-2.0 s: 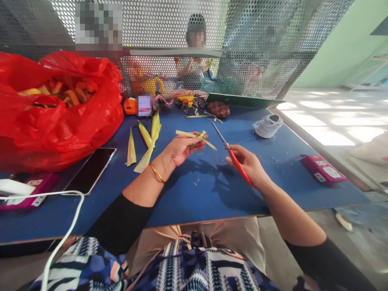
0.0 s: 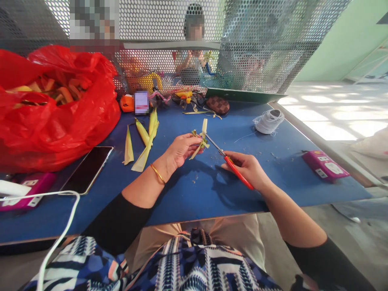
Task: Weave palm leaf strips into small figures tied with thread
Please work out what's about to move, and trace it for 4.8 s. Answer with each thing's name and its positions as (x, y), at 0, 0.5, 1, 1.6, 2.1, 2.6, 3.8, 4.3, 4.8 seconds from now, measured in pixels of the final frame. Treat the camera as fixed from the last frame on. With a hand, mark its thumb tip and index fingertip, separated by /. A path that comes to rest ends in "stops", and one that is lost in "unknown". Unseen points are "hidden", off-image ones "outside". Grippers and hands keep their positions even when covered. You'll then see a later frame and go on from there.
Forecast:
red and yellow scissors: (229, 161) (236, 154) (226, 164) (225, 158) (227, 160) (226, 161) (235, 157) (239, 159) (236, 161)
small woven palm leaf figure: (201, 140) (199, 135) (195, 124) (196, 124) (197, 124) (196, 125) (196, 126) (206, 140) (206, 143)
left hand: (203, 141)/(201, 139) (198, 136)/(196, 133) (190, 128)/(187, 124) (192, 129)/(190, 122) (192, 129)/(191, 122) (192, 129)/(191, 120) (192, 128)/(192, 123) (207, 136)/(203, 134) (207, 139)/(205, 135)
right hand: (219, 167)/(217, 158) (228, 161)/(223, 152) (218, 170)/(213, 165) (214, 165)/(214, 159) (215, 166)/(218, 165) (215, 167)/(216, 159) (222, 163)/(224, 156) (230, 168)/(226, 161) (227, 168)/(224, 166)

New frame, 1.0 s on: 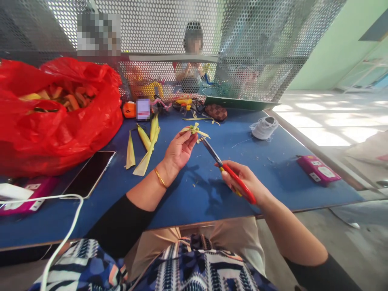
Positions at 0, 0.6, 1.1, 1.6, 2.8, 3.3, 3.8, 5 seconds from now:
red and yellow scissors: (224, 167) (223, 162) (225, 164) (224, 164) (233, 161) (237, 163) (234, 165) (234, 168)
small woven palm leaf figure: (195, 130) (196, 130) (197, 130) (196, 131) (196, 131) (205, 145) stops
left hand: (190, 133)/(187, 130) (192, 134)/(190, 128) (192, 135)/(191, 127) (192, 134)/(191, 126) (192, 134)/(192, 129) (206, 141)/(203, 139) stops
right hand: (217, 173)/(212, 168) (214, 168)/(214, 163) (215, 170)/(217, 168) (214, 171)/(215, 163) (221, 166)/(223, 160) (228, 171)/(225, 165) (226, 171)/(223, 169) (224, 175)/(222, 169)

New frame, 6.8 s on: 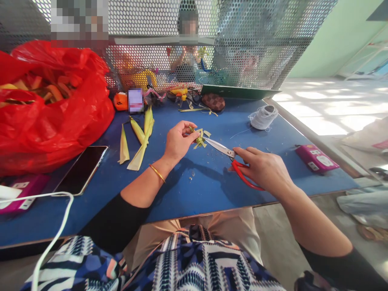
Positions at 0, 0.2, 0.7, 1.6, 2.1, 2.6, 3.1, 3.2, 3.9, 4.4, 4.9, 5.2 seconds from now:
small woven palm leaf figure: (199, 138) (199, 138) (200, 132) (202, 136) (199, 132) (196, 132) (196, 132) (197, 133) (194, 131) stops
left hand: (202, 135)/(197, 129) (199, 133)/(194, 130) (195, 133)/(191, 132) (208, 135)/(204, 141) (202, 129)/(198, 134) (205, 133)/(200, 134) (209, 139)/(199, 135) (208, 139)/(199, 135) (206, 135)/(199, 135) (206, 141)/(201, 135) (204, 138)/(200, 138) (205, 133)/(198, 137)
right hand: (231, 163)/(232, 152) (233, 162)/(235, 152) (226, 153)/(226, 152) (199, 138)/(206, 134) (201, 129)/(208, 131) (196, 141)/(202, 146) (200, 138)/(205, 143) (201, 136)/(206, 142) (199, 139)/(205, 144) (200, 136)/(207, 142) (202, 139)/(204, 145) (199, 140)/(201, 146)

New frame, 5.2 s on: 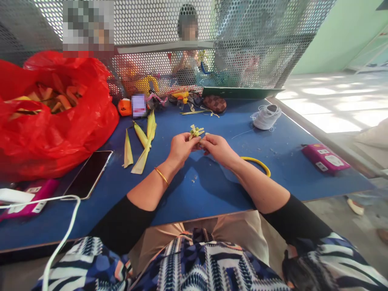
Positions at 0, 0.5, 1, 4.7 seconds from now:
small woven palm leaf figure: (196, 133) (200, 135) (202, 138) (247, 108)
left hand: (206, 136)/(199, 139) (210, 144)/(203, 147) (208, 147)/(204, 151) (160, 116)/(163, 113)
right hand: (200, 143)/(203, 148) (202, 136)/(202, 132) (201, 136)/(205, 136) unknown

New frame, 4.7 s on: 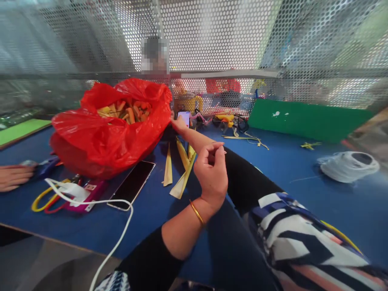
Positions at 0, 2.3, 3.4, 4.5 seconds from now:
red and yellow scissors: hidden (260, 169) (288, 189) (288, 189)
long pale palm leaf: (184, 176) (184, 176) (232, 163) (257, 201)
left hand: (220, 147)/(223, 145) (184, 159)/(183, 161) (234, 171)/(228, 158) (260, 182)/(248, 180)

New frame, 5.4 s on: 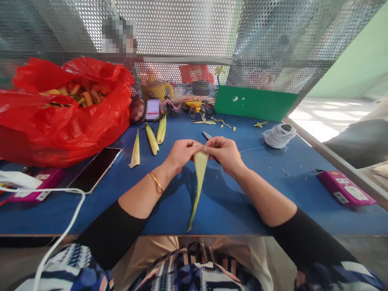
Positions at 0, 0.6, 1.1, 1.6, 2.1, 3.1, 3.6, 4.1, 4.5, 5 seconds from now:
long pale palm leaf: (200, 171) (198, 170) (198, 167) (196, 166) (196, 164) (196, 152) (195, 151) (193, 148) (187, 148) (178, 145)
narrow palm leaf strip: hidden hidden hidden (201, 142) (203, 141) (206, 135) (205, 140) (200, 132) (210, 136) (241, 111)
left hand: (204, 147)/(204, 151) (204, 142)/(201, 149) (200, 138)/(197, 148) (198, 137)/(197, 145) (195, 137)/(194, 145) (200, 141)/(196, 150) (198, 140)/(195, 149) (194, 139)/(193, 149) (189, 138)/(187, 147) (180, 136)/(179, 145)
right hand: (198, 147)/(206, 149) (199, 146)/(205, 149) (197, 148)/(205, 150) (197, 149)/(202, 151) (195, 150)/(202, 153) (197, 146)/(203, 150) (195, 148)/(203, 151) (195, 149)/(201, 151) (198, 150)/(200, 155) (227, 131)/(229, 140)

